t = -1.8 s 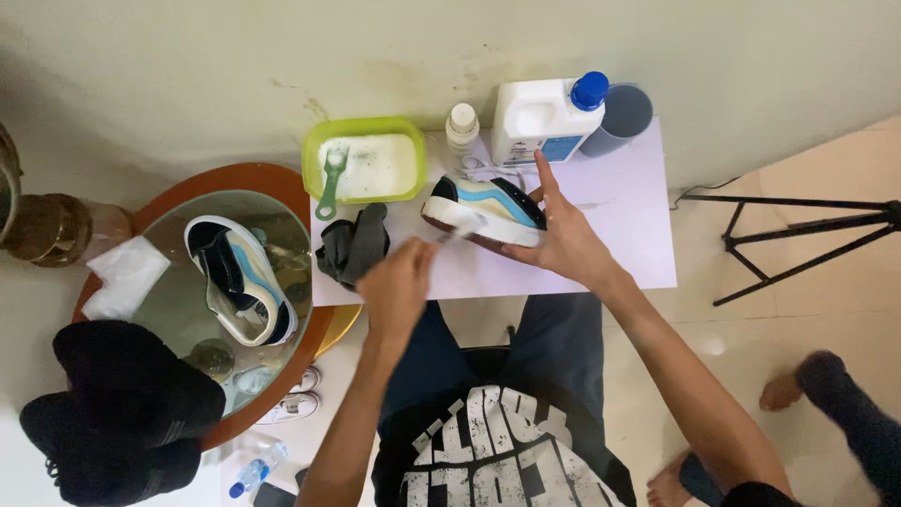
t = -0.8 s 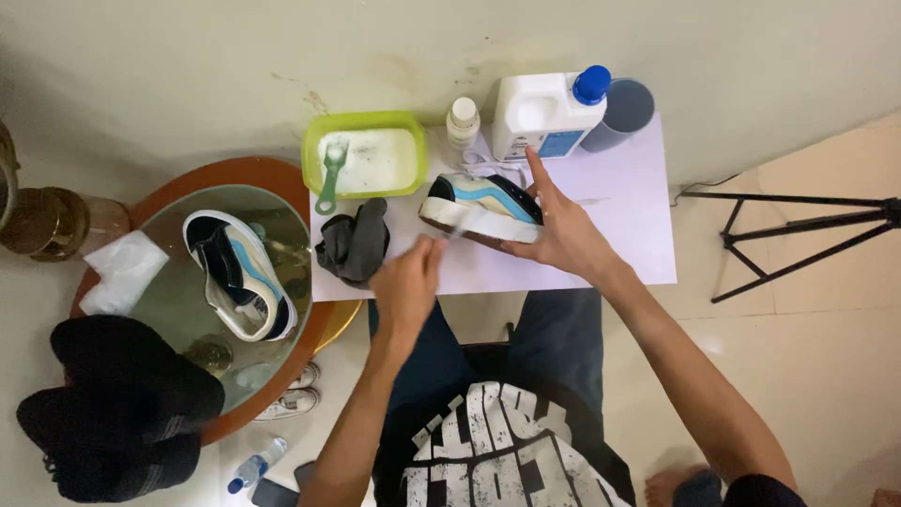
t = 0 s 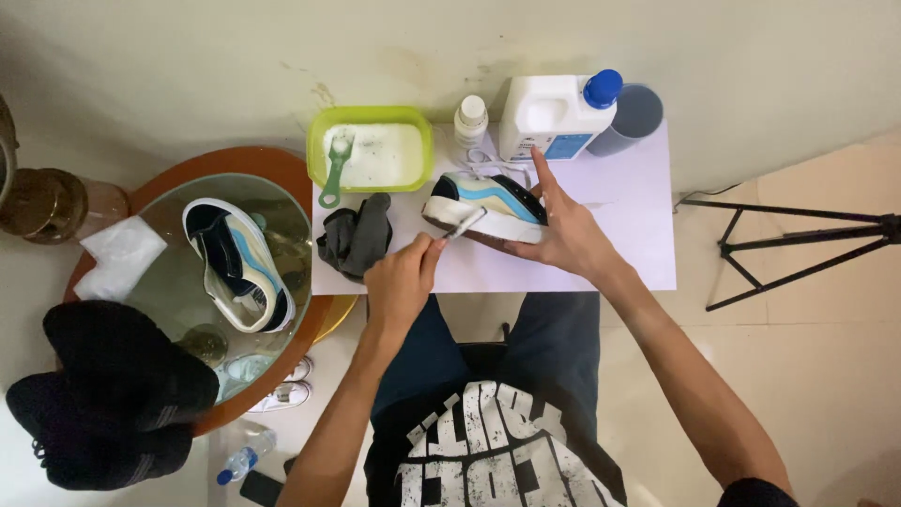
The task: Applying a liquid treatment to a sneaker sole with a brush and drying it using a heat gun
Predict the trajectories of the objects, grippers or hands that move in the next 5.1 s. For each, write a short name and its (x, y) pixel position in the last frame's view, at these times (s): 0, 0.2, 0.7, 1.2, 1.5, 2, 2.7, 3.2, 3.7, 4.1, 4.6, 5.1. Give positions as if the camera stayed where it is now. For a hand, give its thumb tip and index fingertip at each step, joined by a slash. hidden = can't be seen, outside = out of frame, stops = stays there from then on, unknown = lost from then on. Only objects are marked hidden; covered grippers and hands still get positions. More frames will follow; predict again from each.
black toothbrush: (460, 227) (431, 222) (421, 214) (438, 223) (496, 243) (488, 248) (488, 245) (491, 254) (489, 256) (467, 265) (485, 259) (467, 269)
left hand: (441, 241)/(426, 266) (413, 232)/(397, 252) (402, 222)/(391, 240) (425, 240)/(413, 252) (478, 253)/(467, 273) (468, 251)/(453, 276) (464, 249)/(467, 260) (473, 251)/(472, 264) (469, 255)/(458, 281) (443, 265)/(443, 282) (463, 251)/(455, 262) (447, 266)/(446, 283)
right hand: (505, 252)/(537, 150) (506, 252)/(536, 152) (507, 253)/(537, 152) (508, 253)/(542, 152) (505, 255)/(542, 155) (511, 253)/(557, 151) (524, 271)/(547, 163) (518, 278)/(545, 167) (516, 278)/(543, 164) (519, 283)/(548, 178) (519, 290)/(544, 185) (524, 281)/(555, 176)

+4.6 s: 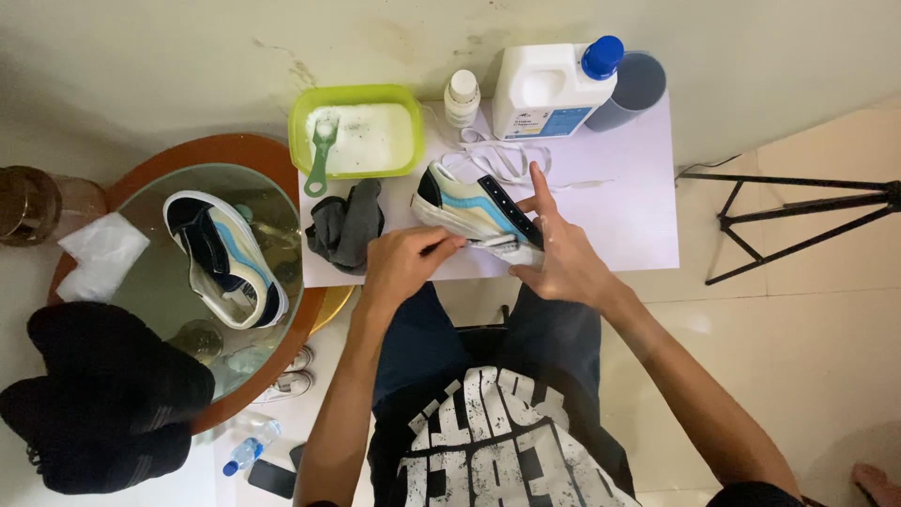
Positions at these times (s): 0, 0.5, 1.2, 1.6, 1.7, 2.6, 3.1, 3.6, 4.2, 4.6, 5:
black and cream sneaker with blue stripe: (479, 208) (481, 206) (484, 207) (488, 206) (489, 205) (490, 195) (481, 197) (490, 192) (478, 202) stops
black toothbrush: (481, 244) (463, 255) (485, 248) (475, 251) (468, 255) (458, 256) (476, 254) (459, 252) (454, 241) (410, 207) (464, 236)
left hand: (457, 237)/(449, 249) (441, 253)/(442, 270) (465, 243)/(458, 260) (453, 249)/(441, 269) (447, 251)/(440, 274) (435, 254)/(439, 273) (449, 251)/(454, 267) (436, 250)/(437, 263) (432, 248)/(429, 254) (391, 231)/(396, 237) (443, 250)/(446, 258)
right hand: (517, 274)/(540, 163) (522, 265)/(552, 153) (523, 265)/(551, 164) (526, 262)/(563, 162) (525, 260)/(565, 161) (517, 259)/(582, 187) (507, 261)/(567, 202) (514, 254)/(581, 184) (509, 258)/(545, 171) (506, 252)/(537, 160) (504, 255)/(532, 161)

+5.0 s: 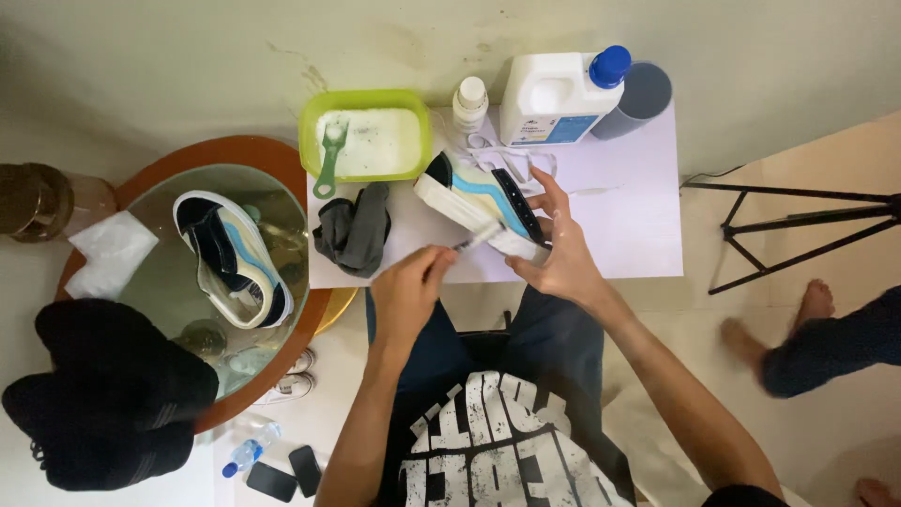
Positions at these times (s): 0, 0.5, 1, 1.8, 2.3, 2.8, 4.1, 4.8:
black and cream sneaker with blue stripe: (483, 206) (482, 205) (482, 205) (473, 216) (462, 202) (470, 200) (495, 186) (493, 183)
black toothbrush: (472, 241) (451, 233) (441, 229) (454, 257) (493, 258) (479, 260) (468, 256) (484, 259)
left hand: (450, 254)/(453, 262) (437, 247)/(439, 249) (425, 246)/(425, 250) (431, 256)/(427, 271) (464, 263)/(458, 264) (449, 259)/(443, 266) (437, 251)/(443, 262) (451, 254)/(459, 263)
right hand: (511, 261)/(540, 168) (511, 260)/(540, 167) (508, 262)/(539, 167) (508, 271)/(526, 185) (500, 273)/(533, 206) (504, 266)/(547, 204) (517, 266)/(588, 217) (512, 269)/(583, 231)

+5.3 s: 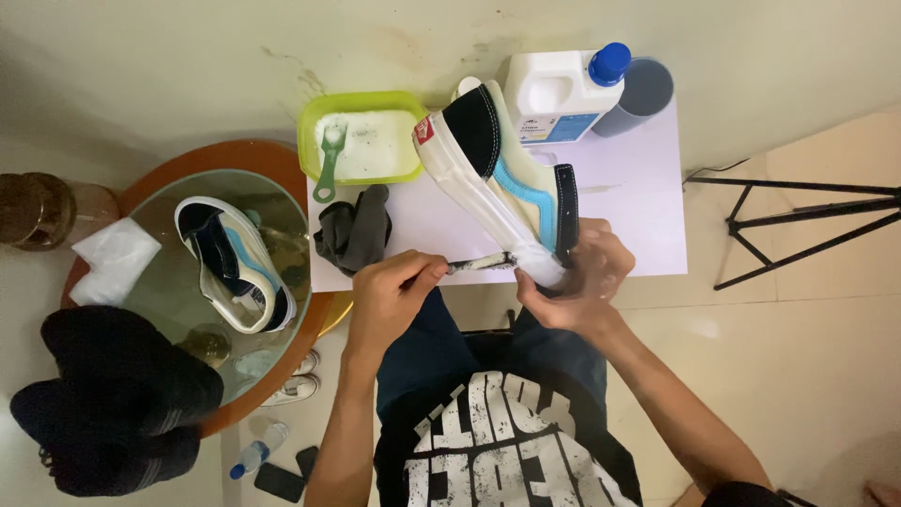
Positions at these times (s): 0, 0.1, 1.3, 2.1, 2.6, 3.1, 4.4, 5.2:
black and cream sneaker with blue stripe: (500, 183) (500, 186) (477, 193) (491, 190) (492, 187) (483, 205) (469, 197) (482, 210)
black toothbrush: (474, 263) (472, 268) (490, 262) (459, 266) (473, 259) (476, 249) (478, 255) (431, 227)
left hand: (444, 260)/(452, 267) (443, 262)/(449, 270) (462, 259)/(460, 269) (428, 263)/(430, 276) (444, 259)/(438, 268) (449, 264)/(451, 258) (455, 259)/(455, 259) (420, 239)/(418, 240)
right hand: (518, 262)/(580, 231) (512, 266)/(581, 233) (501, 277)/(566, 236) (511, 263)/(569, 229) (513, 274)/(584, 223) (507, 266)/(538, 187) (502, 271)/(534, 202) (504, 268)/(533, 183)

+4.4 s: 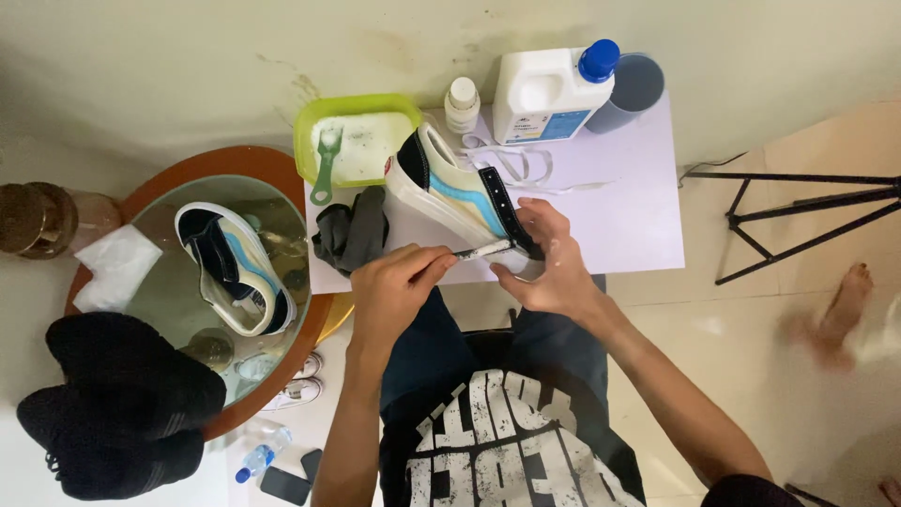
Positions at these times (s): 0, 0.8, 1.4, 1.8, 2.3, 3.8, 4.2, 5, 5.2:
black and cream sneaker with blue stripe: (465, 196) (477, 208) (477, 208) (481, 205) (483, 206) (483, 208) (490, 211) (495, 208) (498, 209)
black toothbrush: (474, 252) (428, 226) (461, 240) (426, 217) (390, 173) (380, 168) stops
gray and yellow cloth: (348, 230) (348, 230) (348, 230) (348, 230) (348, 230) (371, 227) (410, 235) (495, 237) (500, 241)
left hand: (452, 256)/(452, 257) (417, 238)/(415, 239) (435, 246)/(431, 255) (413, 229)/(407, 247) (373, 207)/(379, 211) (382, 243)/(351, 217) (402, 238)/(386, 204) (506, 263)/(516, 226) (508, 270)/(527, 233)
right hand: (499, 269)/(529, 199) (501, 265)/(528, 180) (501, 261)/(516, 176) (508, 255)/(523, 171) (510, 257)/(524, 172) (520, 261)/(520, 171) (525, 264)/(515, 160) (544, 265)/(548, 152) (557, 210)/(562, 144)

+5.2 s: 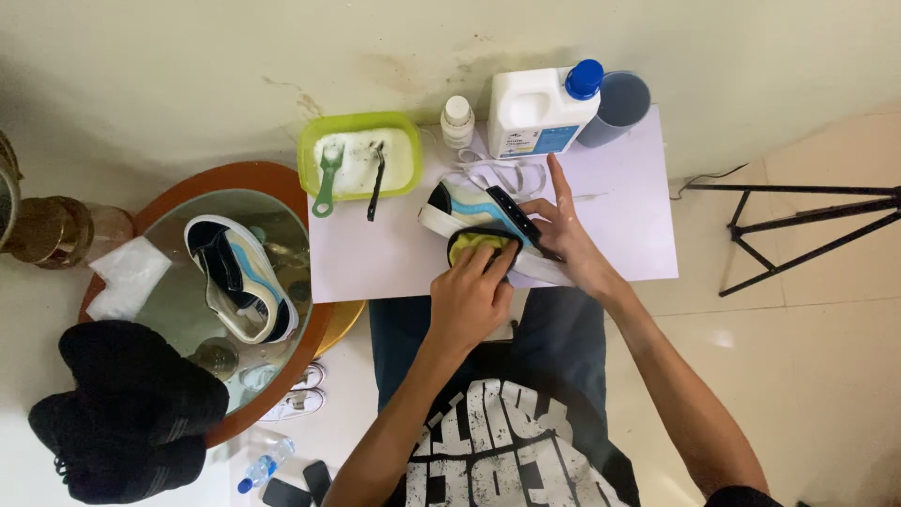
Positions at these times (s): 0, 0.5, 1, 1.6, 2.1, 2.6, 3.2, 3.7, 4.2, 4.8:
black and cream sneaker with blue stripe: (490, 220) (492, 220) (501, 224) (494, 223) (495, 221) (470, 218) (473, 214) (490, 222) stops
black toothbrush: (377, 183) (377, 183) (377, 183) (377, 183) (377, 183) (377, 183) (377, 183) (377, 183) (367, 173) (358, 167)
gray and yellow cloth: (481, 248) (487, 240) (472, 222) (375, 228) (372, 227) (346, 247) stops
left hand: (499, 279)/(518, 243) (487, 268)/(510, 263) (462, 258)/(484, 254) (380, 262)/(385, 253) (386, 242)/(382, 243) (487, 264)/(381, 190) (472, 252)/(432, 158) (392, 192)/(363, 167) (356, 193)/(359, 183) (353, 199)/(349, 189)
right hand: (545, 220)/(551, 158) (552, 197)/(548, 152) (545, 204)/(542, 154) (551, 202)/(553, 150) (572, 217)/(574, 155) (567, 227)/(550, 174) (464, 280)/(467, 153) (474, 239)/(468, 147) (473, 250)/(482, 127) (479, 242)/(492, 126)

